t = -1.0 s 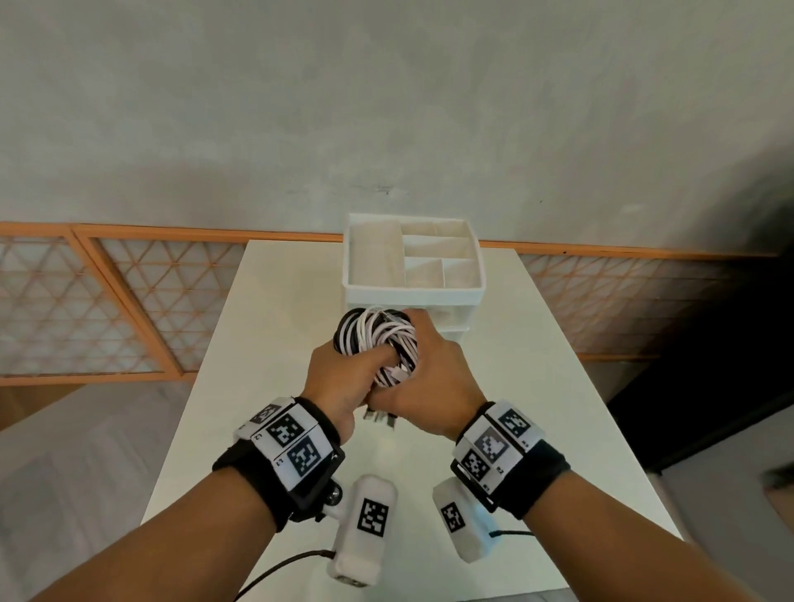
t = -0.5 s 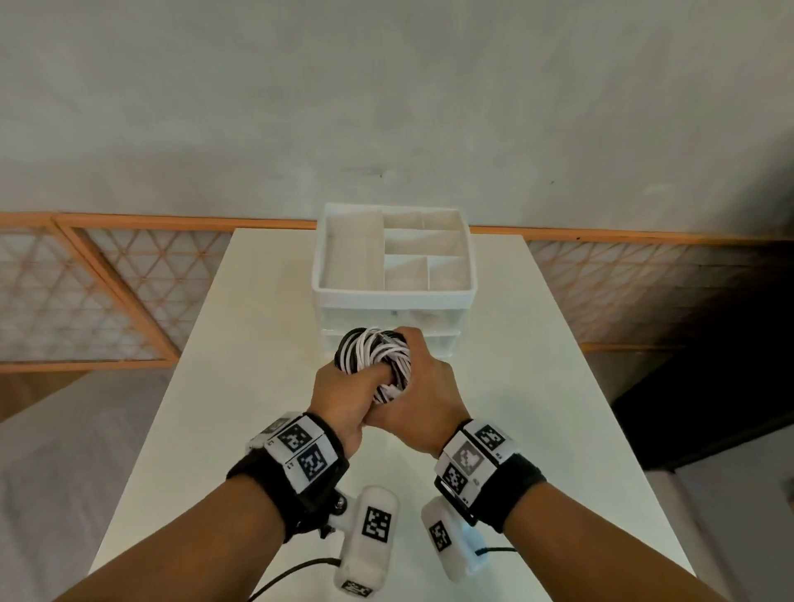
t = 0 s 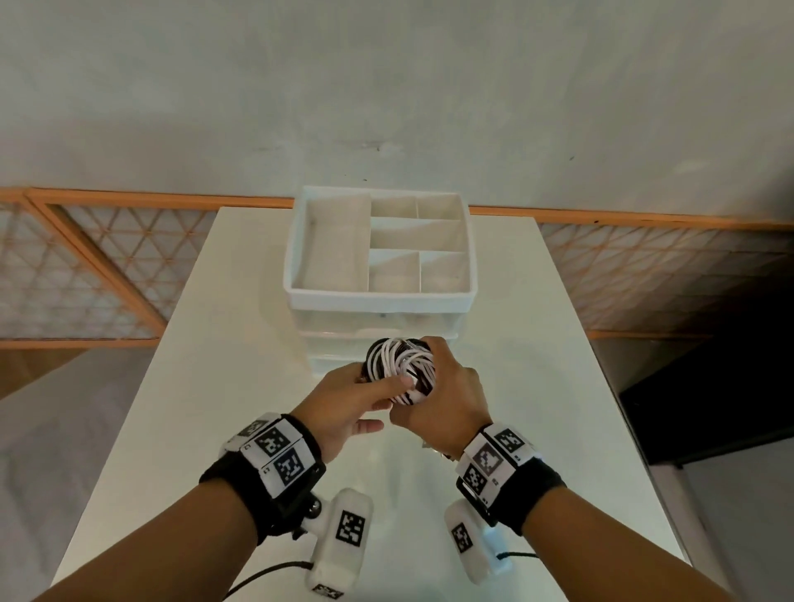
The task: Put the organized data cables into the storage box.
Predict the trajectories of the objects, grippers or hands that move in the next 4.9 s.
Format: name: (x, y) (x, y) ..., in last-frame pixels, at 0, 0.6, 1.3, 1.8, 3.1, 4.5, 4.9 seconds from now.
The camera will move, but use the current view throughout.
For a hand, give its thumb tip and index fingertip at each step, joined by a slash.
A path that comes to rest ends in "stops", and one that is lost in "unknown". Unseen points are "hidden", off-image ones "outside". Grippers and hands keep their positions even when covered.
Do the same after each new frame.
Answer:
coiled bundle of black and white data cables: (401, 369) (410, 382) (399, 393) (390, 419) (426, 379) (343, 363) (354, 372)
translucent plastic storage box drawer: (376, 350) (376, 350) (376, 350) (376, 350) (383, 349) (358, 378) (358, 378)
left hand: (414, 384)/(405, 375) (381, 327)/(407, 352) (418, 380)/(403, 358) (404, 380)/(387, 368) (394, 357)/(390, 355) (318, 295)/(353, 342) (368, 325)/(364, 358)
right hand: (387, 410)/(411, 350) (405, 423)/(418, 358) (381, 437)/(392, 374) (386, 418)/(383, 379) (416, 423)/(437, 353) (352, 414)/(337, 329) (365, 413)/(358, 357)

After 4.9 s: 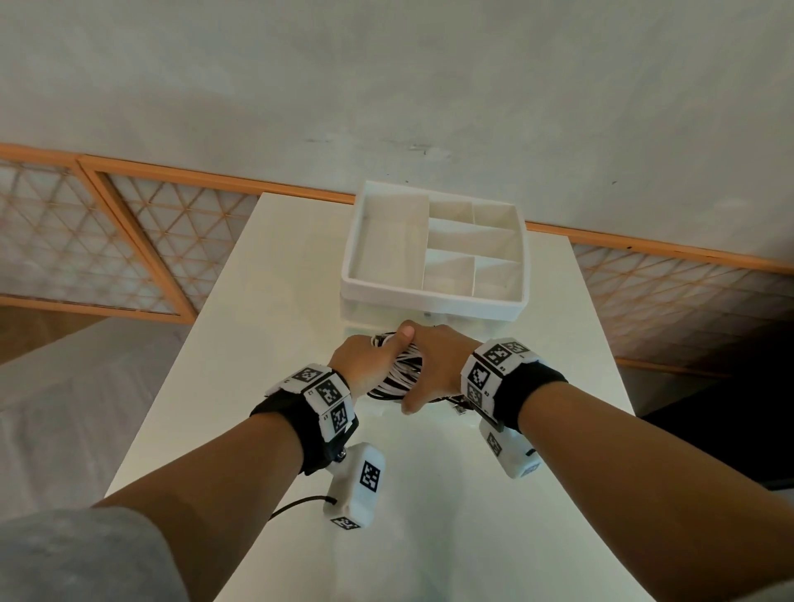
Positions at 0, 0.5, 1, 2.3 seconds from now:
coiled bundle of black and white data cables: (397, 367) (400, 367) (414, 372) (418, 354)
left hand: (418, 323)/(405, 355) (414, 319)/(407, 346) (395, 330)/(383, 347) (419, 380)/(410, 367)
right hand: (405, 408)/(400, 353) (405, 407)/(400, 338) (413, 376)/(414, 356) (430, 390)/(417, 363)

